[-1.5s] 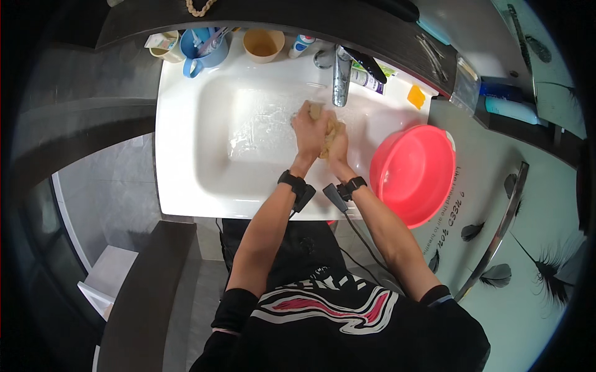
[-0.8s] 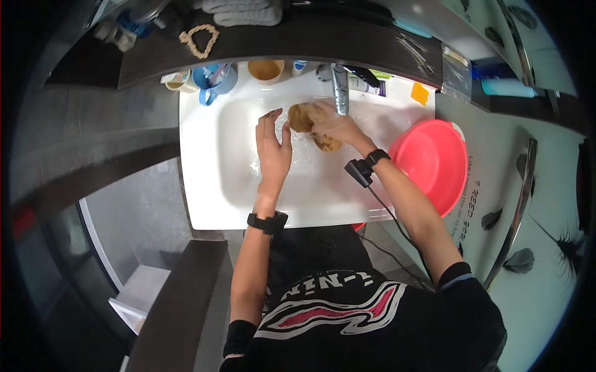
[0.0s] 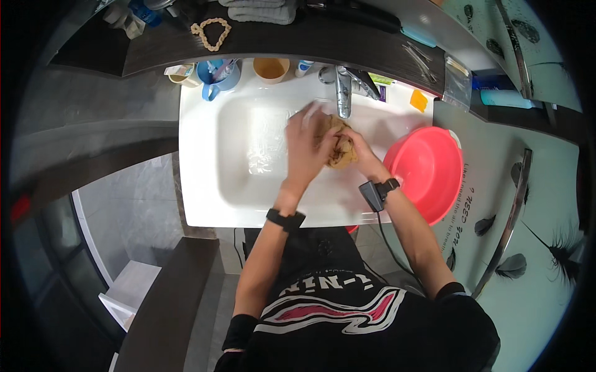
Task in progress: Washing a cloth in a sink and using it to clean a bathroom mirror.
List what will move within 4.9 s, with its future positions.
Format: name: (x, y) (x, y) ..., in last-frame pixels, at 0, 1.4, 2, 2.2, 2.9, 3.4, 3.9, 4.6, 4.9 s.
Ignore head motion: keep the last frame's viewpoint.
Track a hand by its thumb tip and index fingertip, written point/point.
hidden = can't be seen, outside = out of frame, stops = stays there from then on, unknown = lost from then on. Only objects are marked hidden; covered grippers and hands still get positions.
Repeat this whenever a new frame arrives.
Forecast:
yellow-brown cloth: (339, 146) (305, 146) (308, 156) (311, 165) (322, 166) (345, 181) (278, 174) (329, 173) (324, 171)
left hand: (335, 136)/(333, 108) (318, 170)/(300, 127) (288, 146)/(289, 134) (307, 150)/(305, 130) (309, 140)/(314, 149) (355, 168)/(355, 154) (265, 158)/(275, 163) (330, 164)/(325, 140) (320, 146)/(317, 151)
right hand: (338, 151)/(339, 129) (321, 134)/(305, 137) (315, 140)/(305, 148) (318, 152)/(303, 160) (326, 153)/(321, 162) (353, 168)/(335, 177) (294, 164)/(294, 168) (336, 159)/(320, 167) (333, 156)/(316, 163)

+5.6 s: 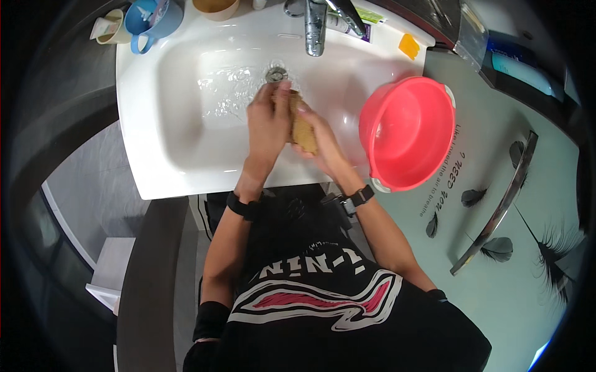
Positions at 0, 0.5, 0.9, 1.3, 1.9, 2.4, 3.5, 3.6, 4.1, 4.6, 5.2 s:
yellow-brown cloth: (301, 126) (326, 158) (331, 128) (311, 122) (332, 135) (326, 142) (217, 156) (222, 157) outside hidden hidden
left hand: (289, 88)/(289, 87) (343, 129)/(327, 134) (320, 86)/(320, 105) (282, 89)/(298, 105) (270, 80)/(272, 72) (267, 87)/(270, 74) (188, 128)/(207, 107) (186, 129)/(212, 110) (51, 219)/(30, 192) unknown
right hand: (310, 104)/(292, 124) (339, 126)/(306, 140) (345, 107)/(319, 117) (330, 107)/(320, 118) (366, 137)/(342, 132) (360, 145)/(337, 139) (225, 175)/(238, 130) (226, 174)/(241, 123) unknown

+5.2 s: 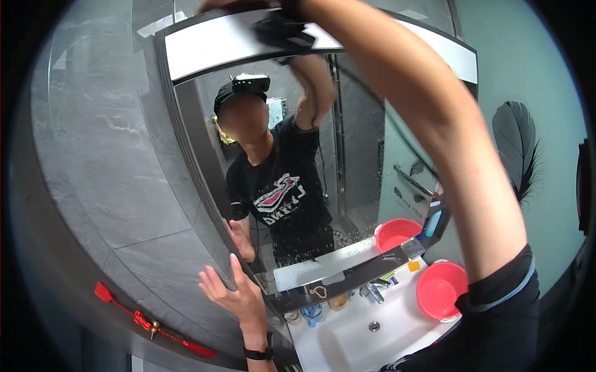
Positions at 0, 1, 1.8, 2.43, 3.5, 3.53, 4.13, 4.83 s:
yellow-brown cloth: hidden hidden (310, 7) hidden (487, 74) (489, 76) (490, 38) (439, 25)
left hand: (237, 269)/(234, 255) (225, 277)/(221, 258) (234, 268)/(225, 251) (236, 274)/(224, 261) (239, 286)/(226, 270) (241, 293)/(226, 277) (223, 369)/(208, 362) (268, 369)/(258, 362)
right hand: (226, 7)/(221, 8) (392, 12)/(393, 11) (313, 7)/(313, 1) (381, 14)/(379, 15) (503, 59)/(490, 58) (505, 61)/(492, 60) (504, 24)/(491, 20) (432, 31)/(435, 26)

